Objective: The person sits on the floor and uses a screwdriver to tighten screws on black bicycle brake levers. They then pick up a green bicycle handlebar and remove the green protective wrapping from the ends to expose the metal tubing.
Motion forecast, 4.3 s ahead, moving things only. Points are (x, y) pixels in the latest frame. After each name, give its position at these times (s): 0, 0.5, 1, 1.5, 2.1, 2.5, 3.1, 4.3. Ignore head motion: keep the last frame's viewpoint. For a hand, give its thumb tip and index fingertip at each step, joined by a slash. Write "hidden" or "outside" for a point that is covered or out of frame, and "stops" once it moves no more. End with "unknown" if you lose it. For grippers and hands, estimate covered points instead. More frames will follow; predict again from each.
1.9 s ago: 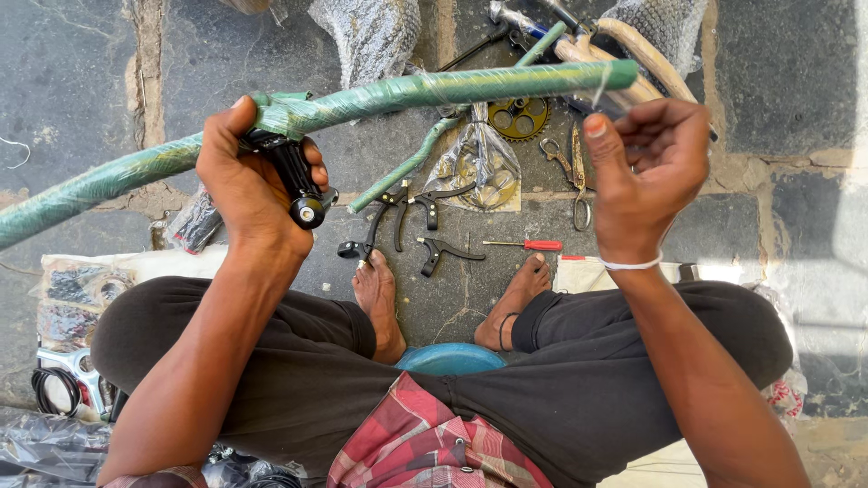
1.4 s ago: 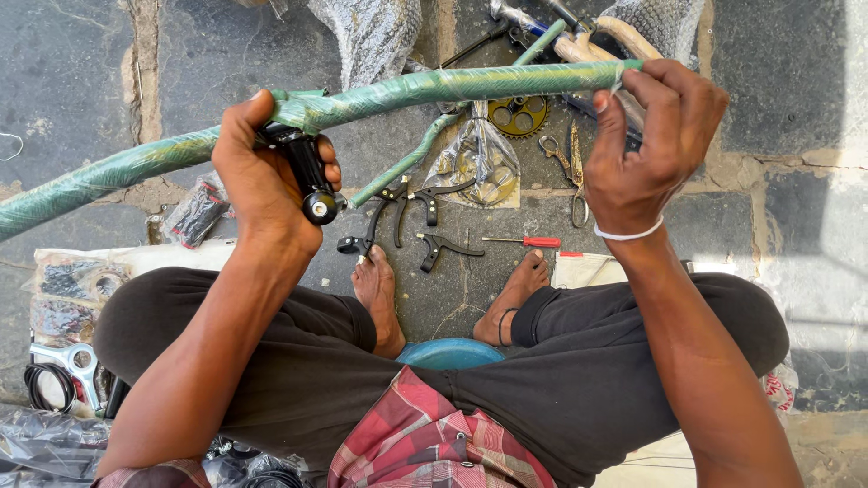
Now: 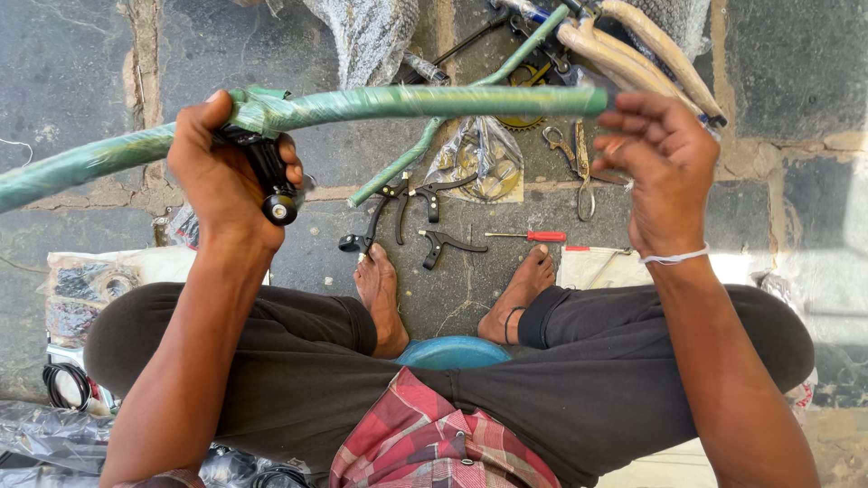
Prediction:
green-wrapped handlebar with black stem: (260, 117) (296, 110) (285, 99) (297, 107) (287, 109) (293, 113) (364, 100) (657, 63)
left hand: (216, 96)/(261, 110) (259, 84)/(301, 106) (241, 78)/(280, 97) (256, 88)/(298, 107) (243, 92)/(288, 114) (258, 93)/(303, 118) (309, 84)/(369, 111) outside
right hand: (604, 137)/(607, 104) (627, 98)/(616, 98) (648, 100)/(618, 122) (598, 83)/(586, 76) (604, 91)/(605, 80) (634, 63)/(626, 66) (471, 140)/(464, 98) (559, 77)/(574, 65)

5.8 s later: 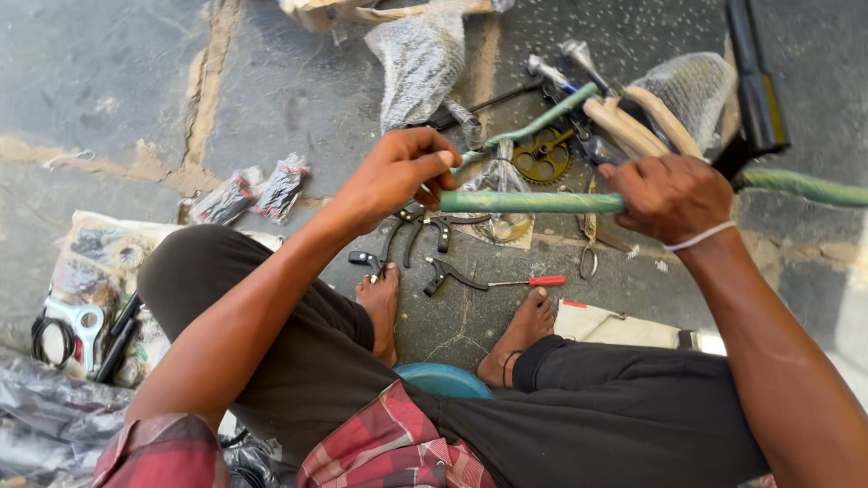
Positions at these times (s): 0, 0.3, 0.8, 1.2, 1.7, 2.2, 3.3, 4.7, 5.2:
green-wrapped handlebar with black stem: (719, 180) (729, 194) (690, 192) (654, 200) (649, 190) (641, 190) (658, 188) (658, 201) (651, 200)
left hand: (451, 160)/(454, 164) (464, 201)/(469, 199) (444, 158)/(436, 160) (417, 131)/(408, 127) (406, 201)/(411, 160) (432, 211)/(426, 182) (451, 46)/(477, 54) (444, 61)/(459, 76) (449, 37)/(466, 71)
right hand: (606, 176)/(637, 188) (607, 187)/(642, 195) (581, 181)/(607, 190) (553, 203)/(570, 204) (553, 193)/(576, 200) (556, 195)/(573, 200) (588, 129)/(608, 152) (574, 151)/(591, 166) (566, 147)/(588, 159)

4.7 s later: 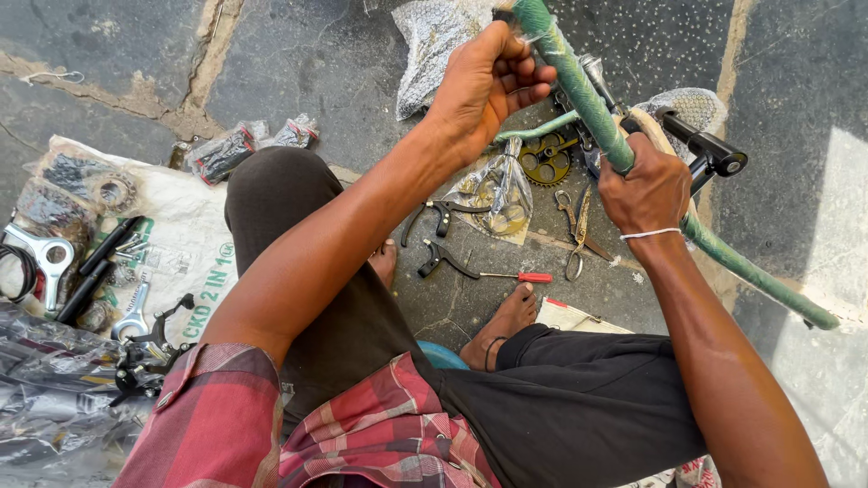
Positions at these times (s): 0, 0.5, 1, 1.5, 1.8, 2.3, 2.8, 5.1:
green-wrapped handlebar with black stem: (674, 206) (668, 204) (655, 203) (670, 197) (674, 200) (674, 202) (669, 185) (705, 130)
left hand: (514, 38)/(524, 56) (533, 14)/(532, 52) (539, 55)/(530, 59) (520, 116)/(508, 119) (538, 168)/(539, 173) (494, 112)/(478, 117) (479, 112)/(468, 115) (560, 234)/(538, 191)
right hand: (604, 149)/(617, 166) (598, 144)/(615, 159) (583, 162)/(599, 181) (593, 193)/(605, 193) (595, 184)/(599, 182) (580, 205)/(600, 210) (574, 200)/(585, 196) outside/(822, 75)

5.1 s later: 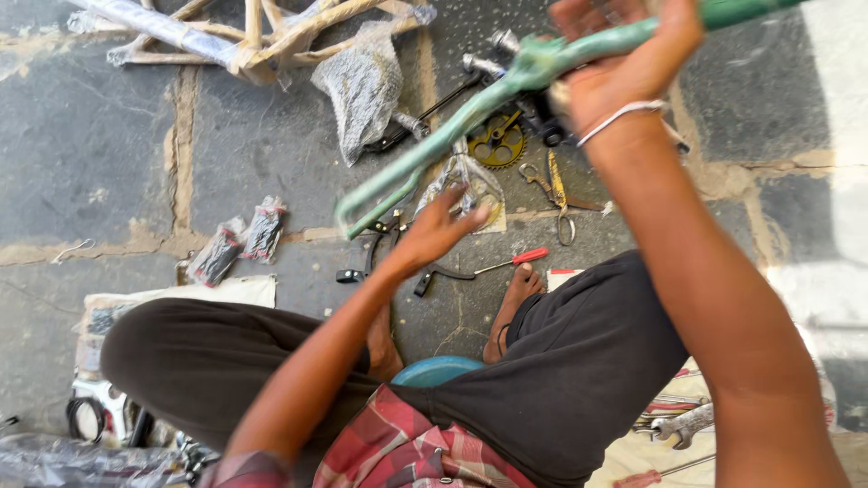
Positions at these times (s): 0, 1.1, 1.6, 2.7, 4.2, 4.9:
green-wrapped handlebar with black stem: (540, 65) (339, 210) (346, 185) (360, 207) (297, 174) (304, 170)
left hand: (489, 210)/(466, 179) (314, 183)/(335, 204) (321, 148)/(342, 177) (336, 183)/(355, 205) (269, 149)/(303, 177) (277, 145)/(312, 170)
right hand: outside (508, 244)/(516, 236) (508, 187)/(515, 177) (467, 219)/(478, 206) (515, 183)/(504, 182) (493, 202)/(495, 178)

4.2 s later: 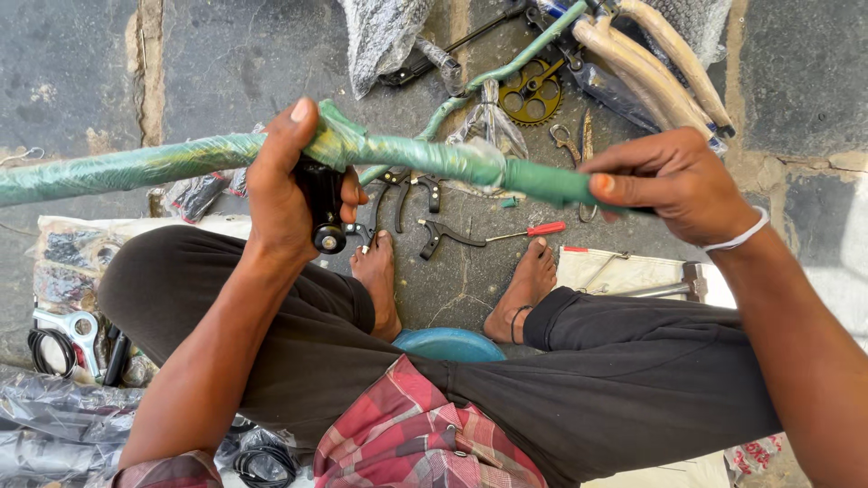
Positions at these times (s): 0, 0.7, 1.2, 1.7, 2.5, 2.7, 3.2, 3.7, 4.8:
green-wrapped handlebar with black stem: (330, 141) (344, 142) (341, 159) (304, 98) (346, 193) (360, 171) (362, 125) (389, 107) outside
piece of green protective wrapping: (556, 184) (555, 186) (554, 243) (537, 60) (765, 57) (570, 189) (465, 247) stops
left hand: (299, 107)/(337, 145) (315, 109)/(353, 142) (294, 121)/(354, 147) (262, 71)/(313, 104) (335, 163)/(360, 189) (348, 143)/(365, 175) (305, 73)/(354, 110) (83, 56)/(196, 88) (445, 55)/(429, 49)
right hand: (596, 187)/(577, 177) (565, 205)/(574, 177) (580, 225)/(577, 271) (531, 173)/(598, 94) (701, 129)/(733, 100) (646, 139)/(674, 93) (528, 219)/(543, 201) (516, 190)/(529, 177) (767, 58)/(770, 61)

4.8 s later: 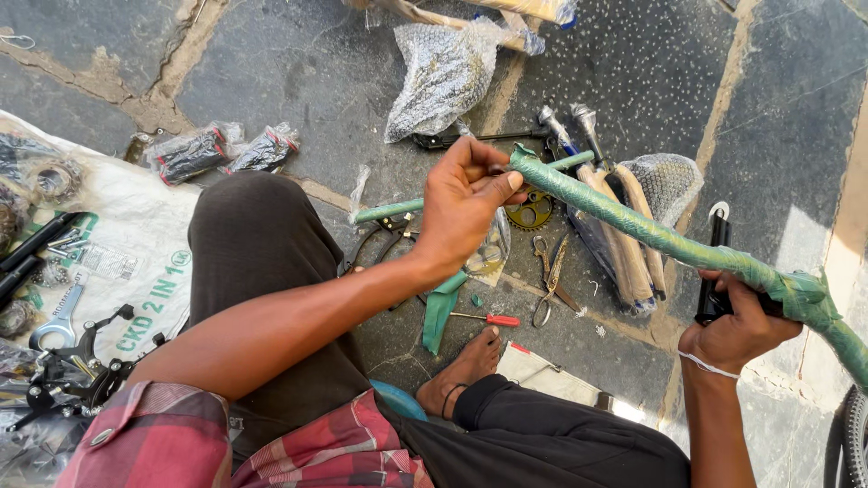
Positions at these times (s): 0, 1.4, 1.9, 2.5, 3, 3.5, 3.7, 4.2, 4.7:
green-wrapped handlebar with black stem: (800, 296) (765, 270) (758, 263) (741, 277) (723, 249) (694, 234) (705, 241) (744, 282) (764, 311)
left hand: (521, 172)/(509, 161) (518, 166)/(485, 178) (523, 272)/(507, 271) (497, 209)/(465, 217) (509, 143)/(527, 138) (491, 141)/(507, 154) (509, 200)/(501, 208) (473, 243)/(453, 247) (460, 237)/(444, 235)
right hand: (731, 273)/(734, 277) (714, 253)/(713, 254) (713, 243)/(717, 248) (698, 260)/(691, 264) (681, 232)/(670, 240) (657, 225)/(651, 236) (671, 240)/(663, 250) (688, 280)/(699, 285) (703, 300)/(717, 303)

